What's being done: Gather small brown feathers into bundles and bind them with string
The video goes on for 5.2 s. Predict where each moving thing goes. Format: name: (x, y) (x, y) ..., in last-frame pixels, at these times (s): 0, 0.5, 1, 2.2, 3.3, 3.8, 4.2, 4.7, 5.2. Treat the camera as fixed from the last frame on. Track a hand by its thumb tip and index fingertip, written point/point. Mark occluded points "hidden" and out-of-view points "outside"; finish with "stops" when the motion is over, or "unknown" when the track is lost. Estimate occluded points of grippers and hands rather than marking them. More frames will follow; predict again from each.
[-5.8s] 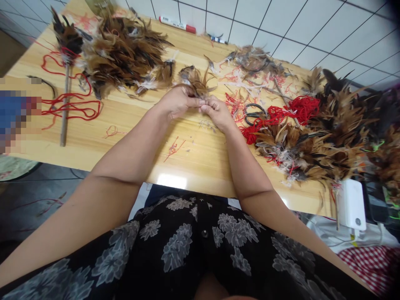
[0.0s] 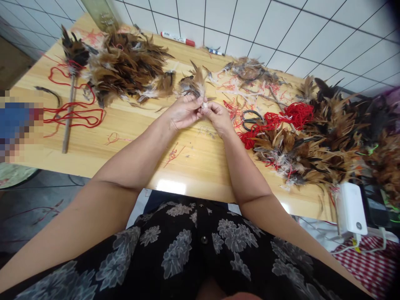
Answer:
small brown feather bundle: (198, 86) (193, 84) (190, 83) (196, 88) (190, 86) (191, 85) (199, 89) (200, 88) (212, 90)
left hand: (211, 92)/(202, 102) (210, 93)/(201, 100) (208, 90)/(198, 99) (205, 100)/(201, 107) (208, 90)/(196, 99) (206, 95)/(199, 103) (208, 103)/(203, 103) (209, 102)/(203, 108) unknown
right hand: (194, 103)/(202, 112) (194, 104)/(202, 104) (197, 99)/(203, 106) unknown

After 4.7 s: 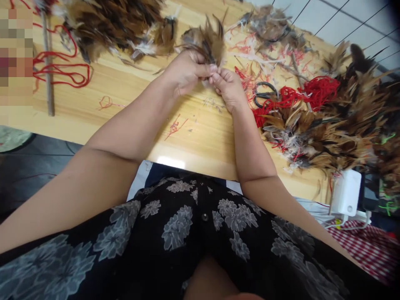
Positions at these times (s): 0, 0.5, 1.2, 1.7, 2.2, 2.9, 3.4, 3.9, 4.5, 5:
small brown feather bundle: (209, 46) (224, 50) (254, 91) (295, 79) (304, 73) (250, 85) (250, 88) (228, 111) (261, 84) (235, 108)
short pale pink string: hidden hidden hidden hidden (251, 45) hidden hidden (240, 103) (255, 107) (244, 109)
right hand: (205, 70)/(210, 82) (213, 68)/(218, 78) (239, 104)/(243, 106) (267, 91)/(275, 108) (276, 90)/(280, 107) (244, 98)/(249, 111) (248, 101)/(247, 107) (239, 112)/(240, 120) (252, 97)/(253, 109) (240, 110)/(238, 116)

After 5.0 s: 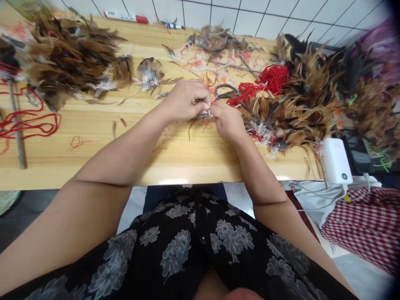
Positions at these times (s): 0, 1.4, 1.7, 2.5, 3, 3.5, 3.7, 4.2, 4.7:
small brown feather bundle: (201, 112) (219, 87) (217, 87) (216, 84) (215, 84) (212, 83) (212, 83) (214, 84) (216, 84)
short pale pink string: (208, 111) (206, 99) (207, 115) (208, 98) (208, 101) (205, 104) (202, 103) (206, 102) (213, 103)
left hand: (209, 109)/(202, 109) (217, 100)/(205, 102) (217, 106)/(211, 103) (219, 102)/(212, 104) (215, 99)/(210, 102) (214, 99)/(210, 104) (213, 106)/(209, 105) (218, 106)/(211, 101) (214, 99)/(211, 103)
right hand: (208, 113)/(208, 119) (204, 104)/(213, 108) (204, 105)/(214, 110) (206, 104)/(216, 112) (209, 102)/(217, 111) (207, 103)/(216, 112) (209, 104)/(215, 110) stops

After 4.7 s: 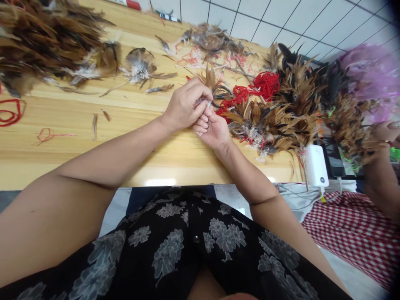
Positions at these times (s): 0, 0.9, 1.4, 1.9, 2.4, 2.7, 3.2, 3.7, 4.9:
small brown feather bundle: (212, 85) (216, 93) (215, 92) (212, 91) (214, 93) (215, 95) (215, 102) (215, 102) (208, 106)
short pale pink string: (208, 103) (208, 107) (205, 104) (205, 107) (206, 107) (207, 108) (200, 103) stops
left hand: (209, 100)/(206, 104) (209, 102)/(204, 107) (209, 100)/(199, 100) (207, 104)/(200, 106) (209, 106)/(200, 107) (210, 105)/(201, 105) (207, 91)/(196, 97) (199, 96)/(192, 102) (204, 84)/(193, 94)
right hand: (201, 106)/(208, 114) (199, 108)/(205, 115) (198, 101)/(201, 115) (202, 103)/(203, 102) (206, 104)/(208, 109) (206, 105)/(207, 111) (214, 114)/(208, 117) (213, 114)/(207, 118) (198, 106)/(210, 117)

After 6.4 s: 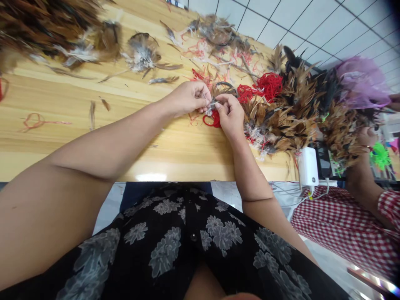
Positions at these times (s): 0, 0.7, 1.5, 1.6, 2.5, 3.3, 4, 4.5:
small brown feather bundle: (214, 106) (214, 110) (212, 108) (212, 108) (212, 88) (213, 109) (211, 103) (211, 102)
short pale pink string: (210, 103) (215, 99) (213, 99) (214, 99) (213, 98) (212, 103) (212, 99) (213, 95)
left hand: (211, 108)/(207, 100) (214, 109)/(211, 104) (213, 107)/(211, 100) (213, 106)/(211, 100) (213, 104)/(209, 96) (210, 109)/(212, 98) (214, 102)/(208, 97) (211, 97)/(204, 89)
right hand: (214, 101)/(211, 100) (218, 99)/(214, 106) (215, 102)/(212, 106) (213, 101)/(211, 105) (211, 108)/(208, 103) (205, 99)/(210, 103) (207, 96)/(213, 107) (210, 91)/(214, 103)

